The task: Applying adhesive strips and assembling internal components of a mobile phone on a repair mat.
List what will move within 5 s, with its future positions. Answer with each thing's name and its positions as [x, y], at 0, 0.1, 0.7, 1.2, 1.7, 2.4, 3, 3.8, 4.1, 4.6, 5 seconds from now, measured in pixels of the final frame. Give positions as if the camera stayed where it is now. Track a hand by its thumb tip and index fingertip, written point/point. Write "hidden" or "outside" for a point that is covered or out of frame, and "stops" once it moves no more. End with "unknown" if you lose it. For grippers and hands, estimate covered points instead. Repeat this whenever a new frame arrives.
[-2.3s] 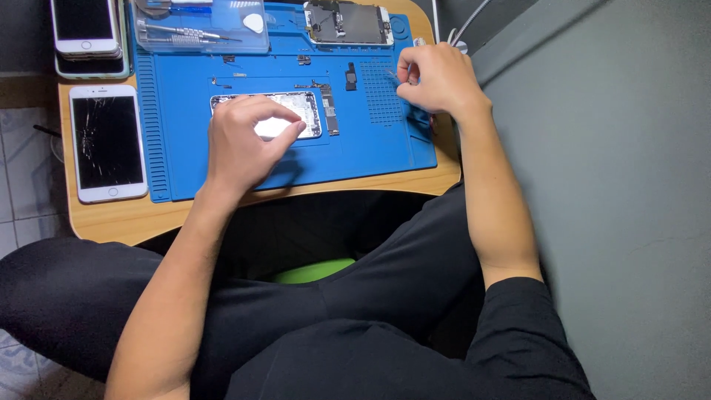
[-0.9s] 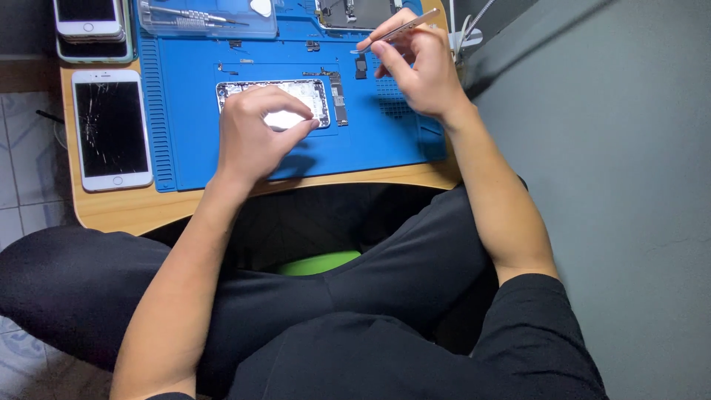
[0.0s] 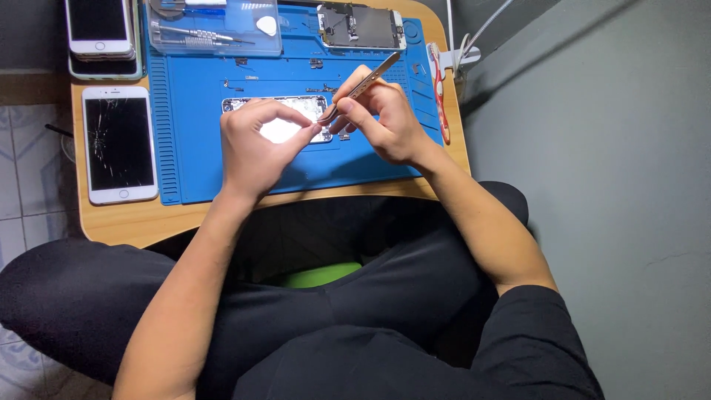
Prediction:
curved metal tweezers: [362, 86] [360, 90] [360, 90] [358, 93] [360, 93] [351, 113] [349, 118] stops
left hand: [318, 123]/[308, 126] [318, 123]/[308, 126] [320, 126]/[311, 127] [321, 129]/[313, 130] [324, 128]/[310, 128] [308, 110]/[311, 113] stops
right hand: [341, 101]/[335, 102] [339, 104]/[333, 104] [337, 107]/[332, 110] [334, 111]/[332, 115] [335, 111]/[331, 116] [327, 117]/[323, 110] [324, 117]/[323, 113] stops

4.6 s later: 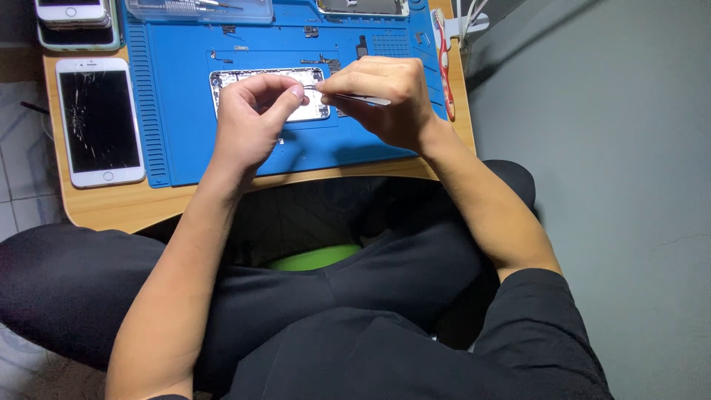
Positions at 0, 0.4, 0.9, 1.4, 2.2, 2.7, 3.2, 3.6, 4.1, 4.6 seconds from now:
curved metal tweezers: [349, 96] [349, 96] [349, 97] [351, 98] [351, 89] [359, 27] outside outside stops
left hand: [303, 90]/[307, 91] [302, 91]/[306, 93] [301, 89]/[305, 90] [302, 90]/[305, 92] [301, 87]/[304, 90] [299, 87]/[299, 78] [303, 106]/[300, 95] [310, 117]/[303, 100] [313, 124]/[306, 101] [316, 127]/[309, 103]
right hand: [323, 98]/[318, 92] [322, 97]/[319, 92] [324, 97]/[319, 91] [323, 99]/[319, 92] [321, 98]/[320, 89] [327, 34]/[324, 32] outside outside stops

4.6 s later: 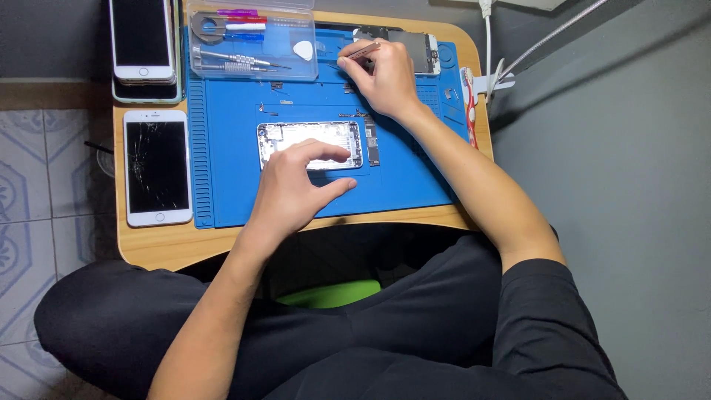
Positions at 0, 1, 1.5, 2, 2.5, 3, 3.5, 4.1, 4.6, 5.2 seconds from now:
curved metal tweezers: [358, 53] [451, 79] [466, 97] [444, 103] [442, 112] [442, 106] [441, 108] [449, 124] stops
left hand: [355, 180]/[349, 157] [321, 161]/[315, 147] [323, 168]/[318, 161] [319, 169]/[320, 163] [319, 169]/[324, 166] [315, 166]/[326, 167] [317, 167]/[324, 158] [311, 162]/[325, 145] [317, 155]/[332, 143] [310, 142]/[323, 134]
right hand: [340, 56]/[340, 60] [434, 68]/[424, 60] [456, 92]/[447, 84] [440, 114]/[439, 95] [434, 114]/[439, 102] [436, 114]/[439, 103] [443, 115]/[442, 107] [399, 123]/[393, 107] [373, 132]/[373, 131] [375, 133]/[377, 133]

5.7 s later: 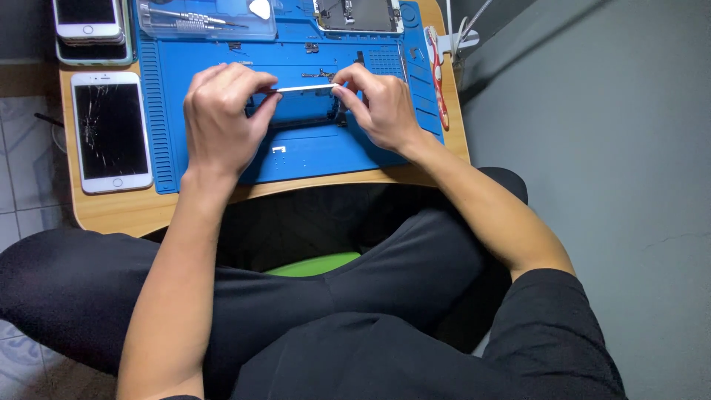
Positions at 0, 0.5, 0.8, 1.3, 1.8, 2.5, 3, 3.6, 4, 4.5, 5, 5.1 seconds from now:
left hand: [275, 92]/[272, 91] [275, 87]/[282, 88] [280, 85]/[279, 90] [282, 91]/[282, 90] [281, 95]/[285, 89] [279, 91]/[286, 86] [272, 95]/[281, 95] [276, 91]/[288, 89] [272, 94]/[274, 91] [274, 95]/[270, 90] [273, 118]/[280, 73] [272, 117]/[281, 75]

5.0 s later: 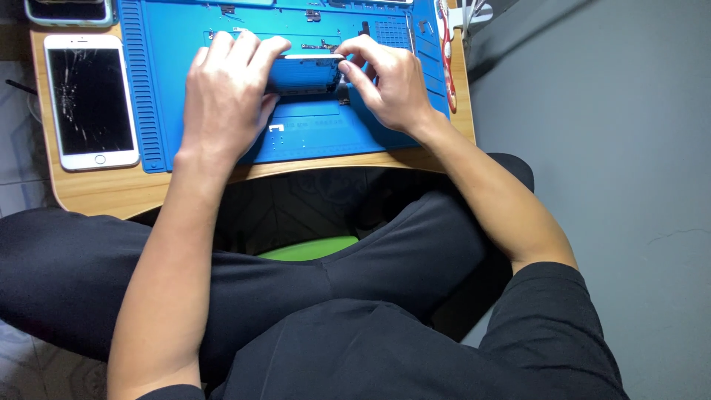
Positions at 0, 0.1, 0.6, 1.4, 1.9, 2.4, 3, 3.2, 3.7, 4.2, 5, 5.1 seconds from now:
small blue-handled screwdriver: hidden hidden outside outside [320, 27] [317, 86] [309, 80] stops
left hand: [272, 93]/[280, 42] [270, 91]/[281, 45] [266, 67]/[279, 55] [270, 89]/[279, 50] [283, 89]/[278, 51] [285, 89]/[277, 57] [283, 88]/[278, 53] [281, 87]/[278, 49] stops
right hand: [343, 62]/[341, 56] [344, 59]/[341, 50] outside outside [307, 33]/[315, 29] [311, 88]/[321, 80] [302, 97]/[311, 70] stops

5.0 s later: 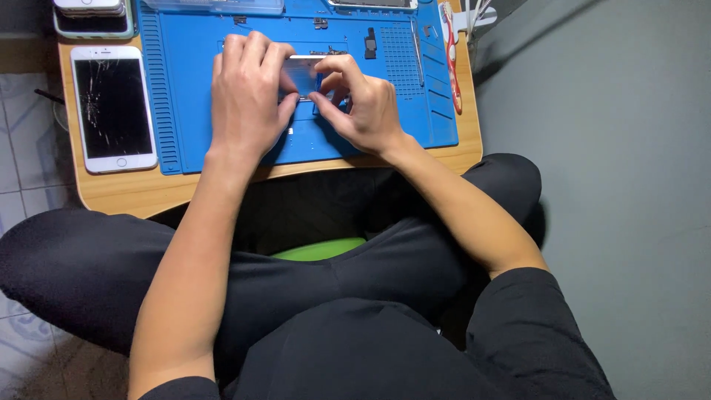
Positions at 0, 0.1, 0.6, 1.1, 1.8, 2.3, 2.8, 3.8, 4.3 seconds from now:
small blue-handled screwdriver: [318, 86] [317, 86] [315, 82] [318, 67] [310, 70] [308, 70] [302, 68] [302, 66] [299, 73]
right hand: [311, 96]/[319, 71] [310, 95]/[318, 70] [311, 95]/[317, 71] [311, 78]/[322, 57] [304, 79]/[315, 60] [303, 80]/[312, 62] [299, 74]/[308, 64] [298, 64]/[304, 64] [294, 70]/[302, 70]

